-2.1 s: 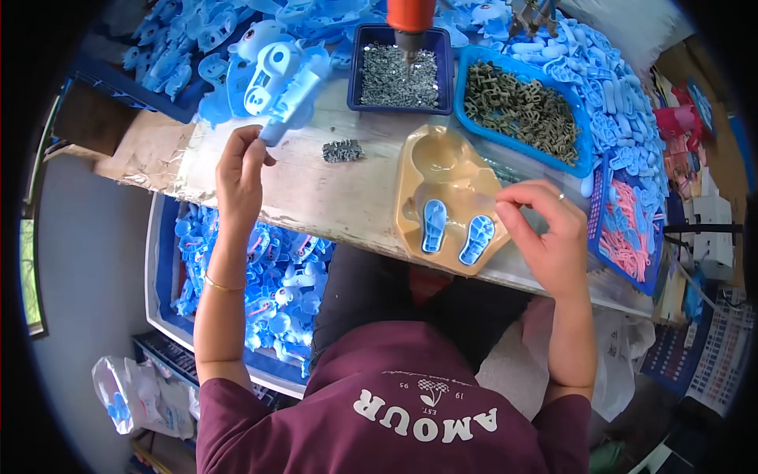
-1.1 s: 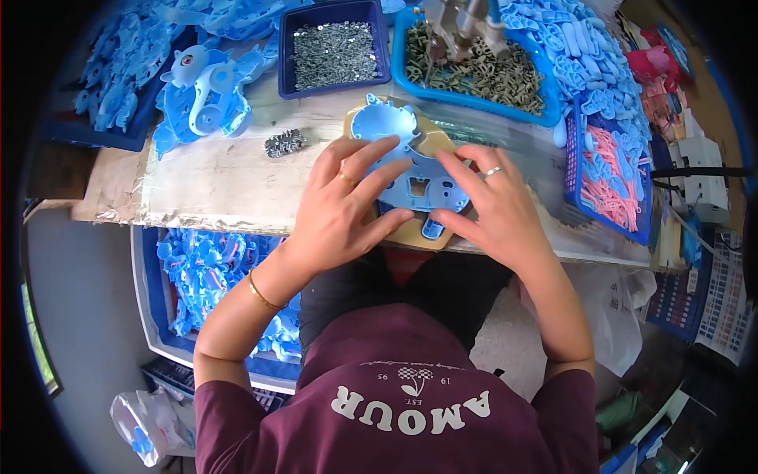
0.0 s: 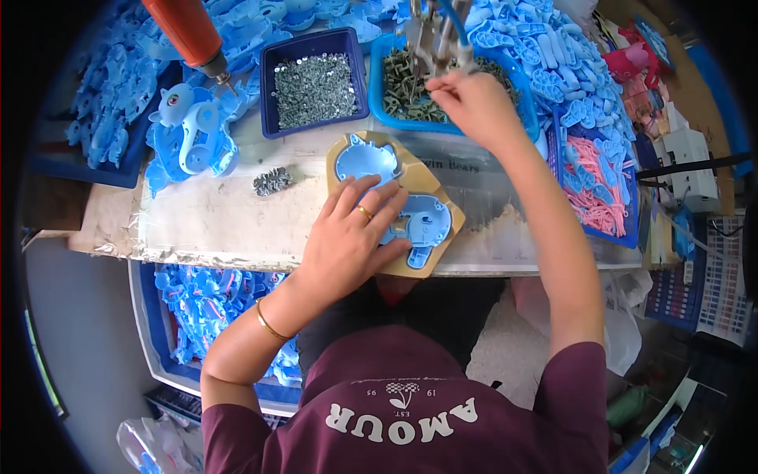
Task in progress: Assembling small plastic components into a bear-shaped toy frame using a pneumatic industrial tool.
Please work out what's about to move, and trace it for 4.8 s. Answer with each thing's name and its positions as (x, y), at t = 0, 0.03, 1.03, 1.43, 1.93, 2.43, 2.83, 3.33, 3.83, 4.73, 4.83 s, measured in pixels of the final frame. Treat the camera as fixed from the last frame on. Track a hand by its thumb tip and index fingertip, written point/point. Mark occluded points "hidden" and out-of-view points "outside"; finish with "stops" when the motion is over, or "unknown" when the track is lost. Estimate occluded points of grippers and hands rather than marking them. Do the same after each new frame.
blue animal-shaped toy shell: (393, 204) (393, 204) (383, 201) (383, 201) (383, 201) (383, 201) (383, 201) (383, 201) (377, 195) stops
pink plastic lever: hidden hidden hidden (559, 200) (598, 187) (409, 213) (406, 213) (386, 215) (381, 212) hidden hidden
small olive plastic clip: (426, 85) (422, 89) (402, 219) (405, 191) (392, 197) (397, 210) (392, 213) (377, 211) (373, 208) hidden hidden
left hand: (399, 242)/(403, 193) (398, 242)/(403, 193) (401, 196)/(408, 180) (402, 196)/(407, 174) (382, 187)/(384, 181) (394, 191)/(392, 197) (387, 194)/(387, 203) (337, 173)/(337, 157) (343, 195)/(345, 184) (366, 240)/(371, 216) (370, 247)/(374, 220)
right hand: (434, 101)/(435, 94) (426, 98)/(428, 90) (497, 205)/(502, 192) (574, 210)/(575, 206) (598, 196)/(595, 192) (419, 225)/(433, 207) (414, 226)/(415, 209) (396, 222)/(396, 211) (389, 220)/(390, 213) (398, 213)/(398, 209) (396, 219)/(398, 213)

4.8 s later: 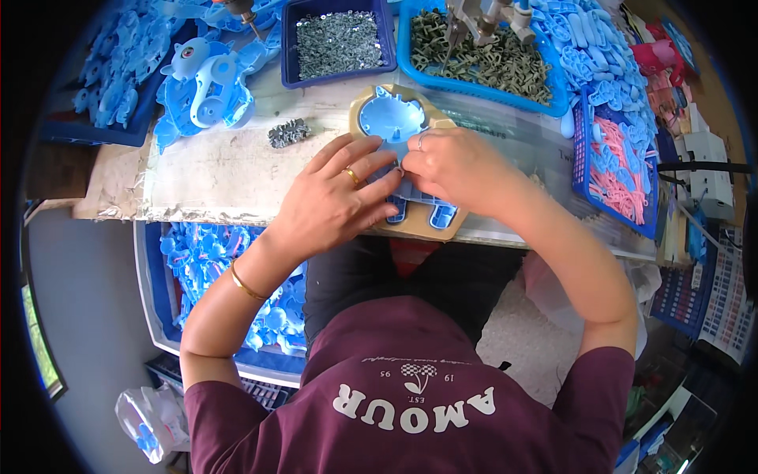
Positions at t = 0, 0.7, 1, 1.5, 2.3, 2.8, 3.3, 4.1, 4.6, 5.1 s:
blue animal-shaped toy shell: (400, 156) (409, 162) (404, 159) (384, 186) (384, 186) (411, 162) (415, 163) (419, 163) (416, 163) (423, 161)
orange electric screwdriver: (239, 6) (239, 6) (239, 6) hidden outside (506, 9) (539, 36) (538, 67) (419, 6) hidden
black and metal pneumatic tool with blue hose: (486, 19) (486, 19) (486, 19) (486, 19) (486, 19) hidden hidden hidden hidden outside
left hand: (389, 207)/(395, 178) (398, 220)/(395, 180) (395, 217)/(390, 179) (295, 98)/(297, 74) (347, 84)/(347, 64) (419, 168)/(420, 154) (427, 193)/(432, 166) (430, 198)/(432, 175) (400, 202)/(411, 175) (404, 212)/(421, 176)
right hand: (418, 179)/(420, 174) (450, 184)/(447, 173) (449, 183)/(454, 177) unknown

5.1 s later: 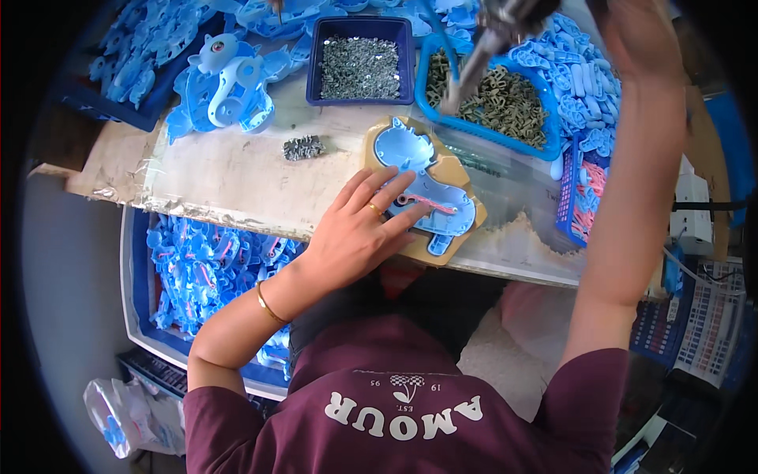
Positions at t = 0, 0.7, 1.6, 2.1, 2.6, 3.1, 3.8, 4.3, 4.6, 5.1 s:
blue animal-shaped toy shell: (235, 79) (235, 79) (235, 79) (235, 79) (235, 79) (235, 79) (224, 88) (301, 198) (399, 177) (422, 191)
black and metal pneumatic tool with blue hose: (509, 24) (482, 103) (582, 6) stops
small blue ribbed toy leg: hidden hidden (572, 110) (474, 197) (444, 211) (441, 241) stops
small blue toy leg: hidden hidden hidden hidden (600, 84) (420, 202) (399, 215) (400, 229) stops
left hand: (403, 235)/(423, 204) (407, 237)/(422, 206) (187, 292)/(180, 267) (453, 229)/(470, 175) (420, 252)/(447, 230) (418, 286)/(435, 269) (185, 105)/(201, 105) (342, 273)/(312, 238) (461, 232)/(450, 220) (414, 230)/(424, 170)

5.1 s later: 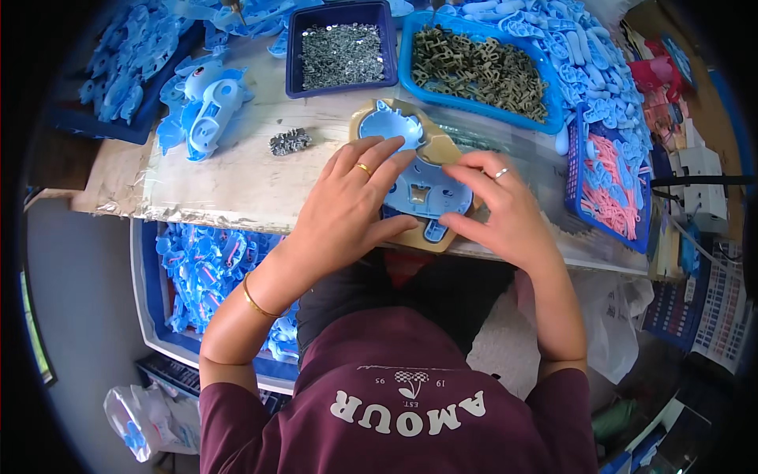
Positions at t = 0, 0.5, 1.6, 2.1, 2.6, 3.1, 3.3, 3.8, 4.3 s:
pink plastic lever: hidden hidden hidden (581, 193) (616, 180) (466, 191) (464, 190) (439, 202) (396, 184)
small olive plastic clip: hidden hidden (460, 175) (443, 202) (424, 188) (445, 190) (444, 189) (424, 202) (390, 176)
left hand: (408, 217)/(412, 153) (413, 215)/(419, 157) (450, 180)/(454, 165) (432, 200)/(432, 193) (418, 175)/(419, 169) (443, 176)/(436, 180) (439, 172)/(432, 174) (425, 182)/(422, 190) (347, 141)/(354, 139)
right hand: (448, 219)/(452, 171) (497, 110)/(500, 94) (479, 170)/(463, 178) (588, 203)/(592, 196) (611, 179)/(616, 177) (473, 198)/(486, 197) (470, 202)/(483, 204) (441, 213)/(441, 200) (403, 190)/(409, 182)

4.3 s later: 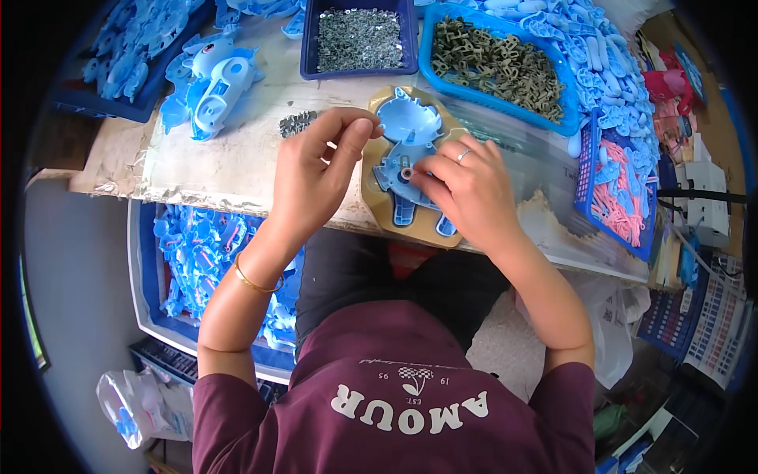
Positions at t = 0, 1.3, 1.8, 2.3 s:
blue animal-shaped toy shell: (409, 156) (423, 164) stops
orange electric screwdriver: (365, 5) (365, 5) outside outside
pink plastic lever: (411, 174) (436, 179) stops
left hand: (366, 126)/(372, 126) (398, 202)/(409, 180) (393, 189)/(403, 164) (337, 67)/(329, 63)
right hand: (418, 181)/(424, 173) (458, 188)/(462, 186) (370, 51)/(385, 4) unknown

